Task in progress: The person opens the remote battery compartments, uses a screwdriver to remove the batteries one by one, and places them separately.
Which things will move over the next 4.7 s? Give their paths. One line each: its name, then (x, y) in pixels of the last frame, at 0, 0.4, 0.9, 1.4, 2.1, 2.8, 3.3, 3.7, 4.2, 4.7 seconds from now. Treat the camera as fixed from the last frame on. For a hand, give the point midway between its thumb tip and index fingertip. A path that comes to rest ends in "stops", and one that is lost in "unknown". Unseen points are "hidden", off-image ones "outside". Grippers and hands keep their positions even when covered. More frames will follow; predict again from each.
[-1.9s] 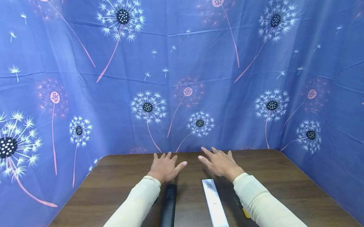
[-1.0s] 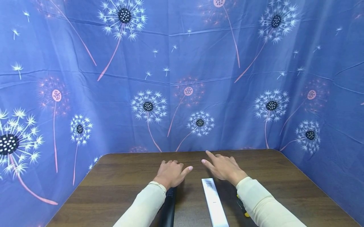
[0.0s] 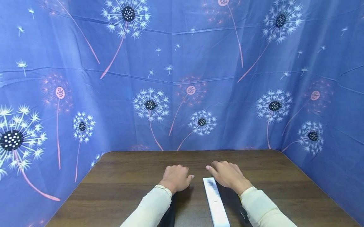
left hand: (193, 176) (196, 178) (199, 182) (204, 184) (207, 183) (209, 183) (213, 181) (215, 182) (217, 186) (216, 186)
right hand: (213, 168) (214, 172) (213, 175) (213, 178) (214, 179) (215, 184) (218, 184) (220, 188) stops

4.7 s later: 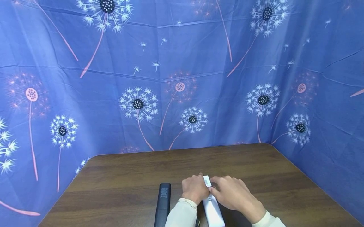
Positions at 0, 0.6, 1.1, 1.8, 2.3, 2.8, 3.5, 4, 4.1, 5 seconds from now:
white remote control: (212, 203) (212, 202) (211, 199) (210, 196) (210, 192) (207, 187) (206, 187) (206, 183) stops
left hand: (210, 185) (210, 181) (209, 177) (208, 174) (203, 170) (199, 168) (199, 166) (207, 163) (207, 163) (204, 165)
right hand: (213, 189) (213, 189) (213, 189) (211, 186) (210, 192) (209, 193) (208, 193) (209, 189) (209, 189) (206, 186)

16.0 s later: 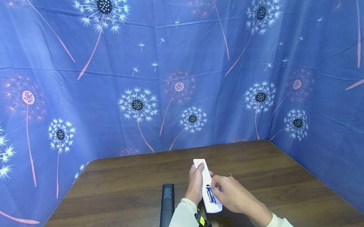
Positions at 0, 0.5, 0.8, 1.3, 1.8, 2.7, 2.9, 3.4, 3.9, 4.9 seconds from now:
white battery cover: (218, 198) (220, 204) (224, 208) (225, 206) (226, 208) (231, 213) (231, 211) stops
right hand: (218, 192) (220, 195) (223, 199) (228, 202) (229, 209) (230, 212) (228, 209) (229, 204) (229, 204) (231, 195)

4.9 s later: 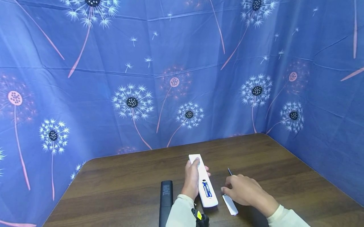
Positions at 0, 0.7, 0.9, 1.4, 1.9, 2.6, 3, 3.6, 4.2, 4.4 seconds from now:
yellow and black handled tool: (231, 173) (231, 173) (241, 186) (240, 187) (241, 189) (242, 187) (241, 186) (236, 180) stops
right hand: (228, 191) (236, 188) (237, 186) (239, 182) (243, 186) (244, 187) (244, 185) (244, 183) (240, 179) (238, 180)

